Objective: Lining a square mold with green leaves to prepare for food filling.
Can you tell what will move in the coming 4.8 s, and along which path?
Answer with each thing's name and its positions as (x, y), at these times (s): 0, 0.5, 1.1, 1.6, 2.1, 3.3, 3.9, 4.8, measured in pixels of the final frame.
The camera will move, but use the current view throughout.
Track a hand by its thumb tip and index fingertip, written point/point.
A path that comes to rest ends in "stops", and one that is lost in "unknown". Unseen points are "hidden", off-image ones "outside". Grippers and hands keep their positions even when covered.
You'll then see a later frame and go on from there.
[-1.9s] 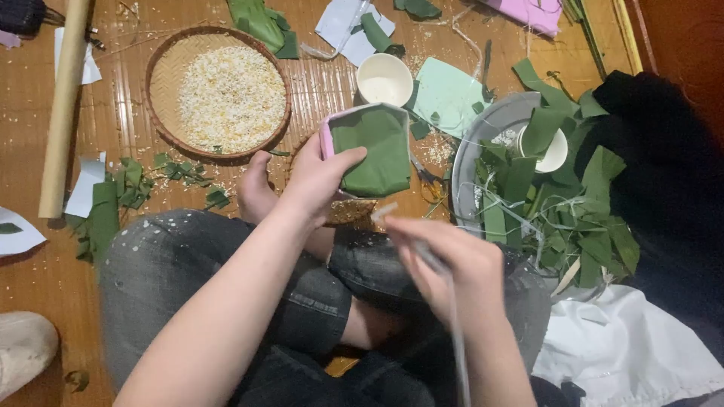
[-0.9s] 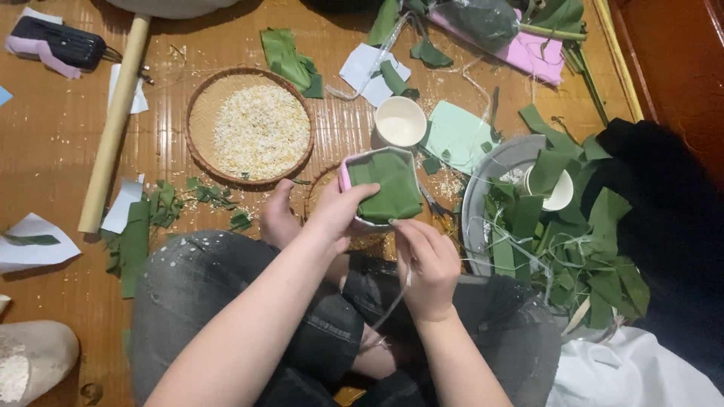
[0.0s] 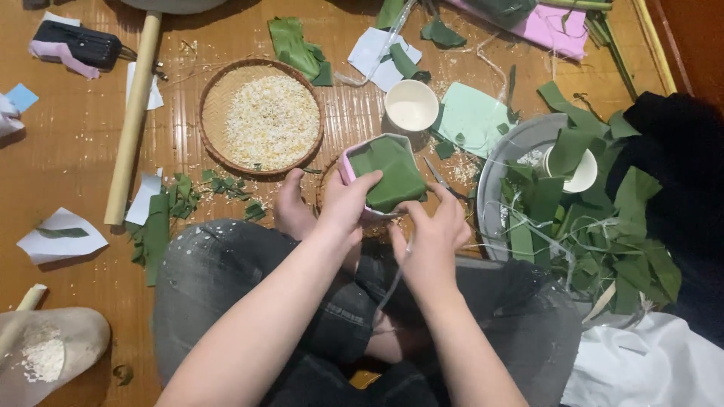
pink and white square mold lined with green leaves: (384, 174) (385, 168) (373, 159) (366, 160) (364, 174) (375, 192) (365, 176) (362, 178)
thin translucent plastic string: (395, 282) (386, 266) (379, 255) (424, 236) stops
left hand: (377, 170)/(358, 165) (382, 169)/(360, 155) (370, 156)/(349, 147) (358, 154)/(342, 148) (361, 172)/(348, 163) (385, 194)/(360, 178) (363, 184)/(345, 166) (357, 185)/(341, 167)
right hand: (391, 227)/(399, 213) (384, 229)/(387, 218) (438, 193)/(420, 192) (459, 228)/(459, 204) (368, 175)/(372, 171) (385, 172)/(383, 182) (372, 194)/(371, 190) (375, 202)/(376, 196)

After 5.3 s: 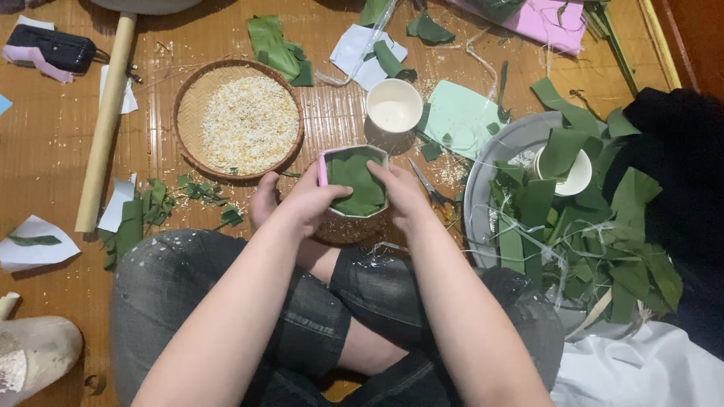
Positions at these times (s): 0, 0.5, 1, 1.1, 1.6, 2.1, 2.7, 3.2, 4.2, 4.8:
pink and white square mold lined with green leaves: (354, 181) (357, 185) (354, 185) (348, 177) (344, 162) (364, 169) (370, 173) (367, 174) (368, 166) (391, 190)
thin translucent plastic string: (387, 245) (387, 245) (387, 245) (387, 245) (461, 239) (454, 160) hidden hidden (464, 243) (448, 296)
left hand: (348, 189)/(334, 164) (350, 190)/(336, 169) (350, 194)/(337, 175) (346, 187)/(332, 169) (342, 172)/(327, 152) (363, 182)/(351, 159) (370, 184)/(363, 169) (365, 184)/(358, 174) (359, 180)/(361, 166) (386, 202)/(373, 179)
right hand: (368, 164)/(369, 167) (372, 166)/(373, 165) (376, 163)/(379, 163) (396, 158)/(408, 158) (495, 188)/(480, 185) (464, 167)/(452, 184) (390, 175)/(396, 166) (380, 195)/(383, 180) (555, 320)/(545, 261) (584, 192)/(552, 180)

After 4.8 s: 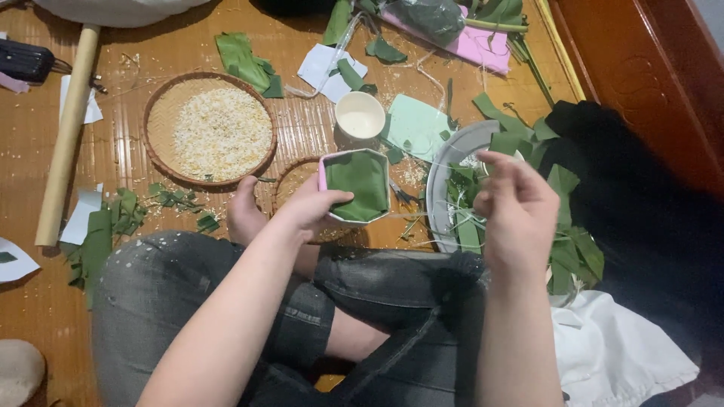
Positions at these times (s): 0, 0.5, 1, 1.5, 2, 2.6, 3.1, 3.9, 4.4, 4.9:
pink and white square mold lined with green leaves: (355, 185) (359, 188) (362, 187) (368, 193) (369, 193) (369, 192) (369, 191) (369, 192) (363, 186) (364, 188)
thin translucent plastic string: (416, 214) (392, 185) (392, 178) (403, 177) (405, 185) (406, 193) (406, 194) (411, 205) (401, 189) hidden
left hand: (352, 195)/(339, 177) (354, 198)/(340, 174) (358, 195)/(341, 171) (362, 202)/(348, 177) (361, 200)/(348, 176) (362, 201)/(352, 175) (364, 201)/(356, 175) (366, 200)/(357, 176) (359, 194)/(346, 172) (356, 197)/(342, 169)
right hand: (504, 162)/(482, 155) (396, 183)/(393, 191) (391, 187)/(397, 187) (384, 189)/(392, 176) (390, 197)/(390, 197) (406, 202)/(398, 196) (394, 196)/(387, 191) (402, 204)/(396, 207) (394, 201)/(391, 177) (392, 196)/(386, 191)

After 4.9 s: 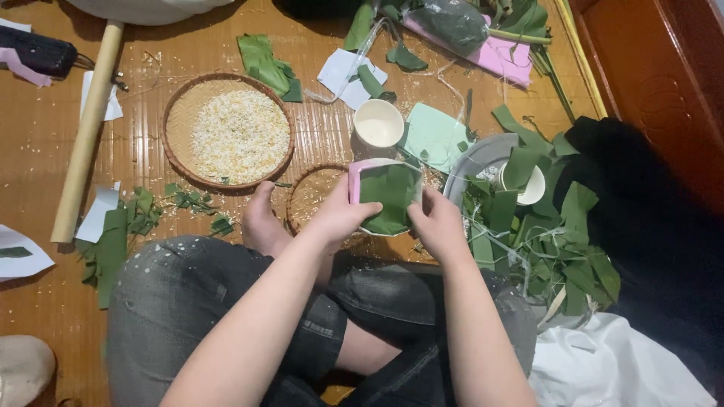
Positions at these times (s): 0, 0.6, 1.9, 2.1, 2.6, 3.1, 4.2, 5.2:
pink and white square mold lined with green leaves: (386, 197) (380, 193) (391, 205) (386, 201) (382, 191) (382, 190) (381, 183) (385, 191)
thin translucent plastic string: hidden hidden (430, 229) (423, 207) (422, 194) (422, 209) (421, 194) (420, 191)
left hand: (378, 205)/(363, 176) (377, 203)/(360, 170) (387, 211)/(385, 198) (384, 207)/(383, 194) (379, 200)/(375, 188) (380, 196)/(377, 187) (378, 194)/(374, 181) (383, 199)/(368, 177)
right hand: (414, 207)/(408, 201) (399, 199)/(400, 204) (413, 202)/(414, 194) (410, 215)/(413, 208) (431, 216)/(429, 187) (421, 216)/(421, 214) (415, 218)/(417, 210) (415, 214)/(411, 208)

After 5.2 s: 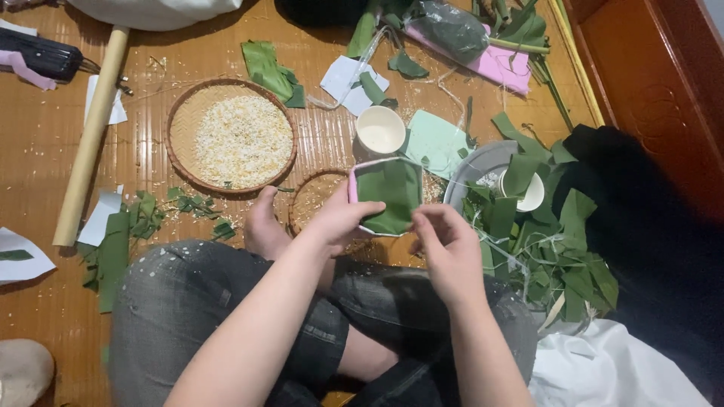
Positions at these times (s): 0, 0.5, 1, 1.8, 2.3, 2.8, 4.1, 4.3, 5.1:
pink and white square mold lined with green leaves: (386, 197) (394, 207) (388, 207) (381, 195) (377, 196) (388, 192) (388, 200) (393, 209) (396, 210)
thin translucent plastic string: (421, 197) (412, 187) (409, 167) (378, 165) (373, 164) (413, 156) (387, 187) (383, 191) hidden
left hand: (384, 205)/(369, 182) (389, 214)/(378, 189) (382, 202)/(375, 190) (368, 192)/(368, 178) (361, 193)/(366, 183) (368, 193)/(369, 189) (372, 199)/(377, 192) (377, 210)/(379, 202) (382, 210)/(383, 200)
right hand: (416, 220)/(412, 214) (408, 202)/(410, 209) (421, 163)/(411, 145) (400, 170)/(390, 158) (396, 172)/(383, 165) (379, 183)/(368, 177) (367, 189)/(375, 181) (373, 199)/(376, 146) (376, 201)/(377, 163)

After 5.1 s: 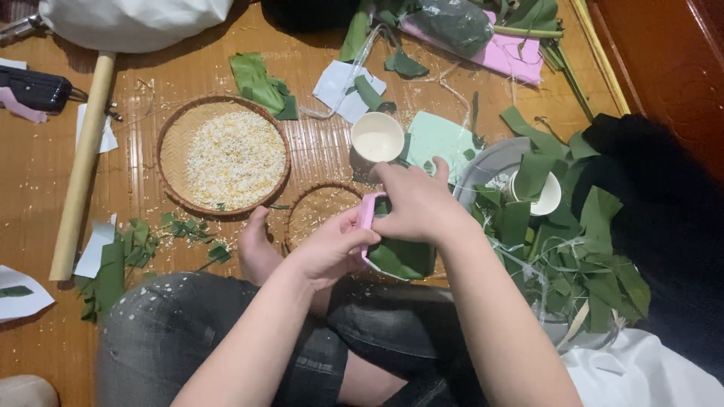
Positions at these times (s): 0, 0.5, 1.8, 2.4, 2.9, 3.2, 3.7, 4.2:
pink and white square mold lined with green leaves: (398, 235) (389, 222) (369, 216) (374, 226) (382, 237) (383, 234) (388, 238) (383, 230)
left hand: (382, 237)/(384, 224) (373, 219)/(378, 210) (350, 220)/(352, 205) (360, 230)/(360, 216) (367, 245)/(371, 221) (369, 245)/(373, 213) (373, 247)/(378, 229) (363, 241)/(370, 214)
right hand: (375, 226)/(378, 182) (370, 224)/(368, 207) (377, 220)/(347, 200) (353, 222)/(355, 220) (367, 230)/(374, 187) (361, 226)/(378, 185) (362, 227)/(382, 188) (362, 222)/(361, 223)

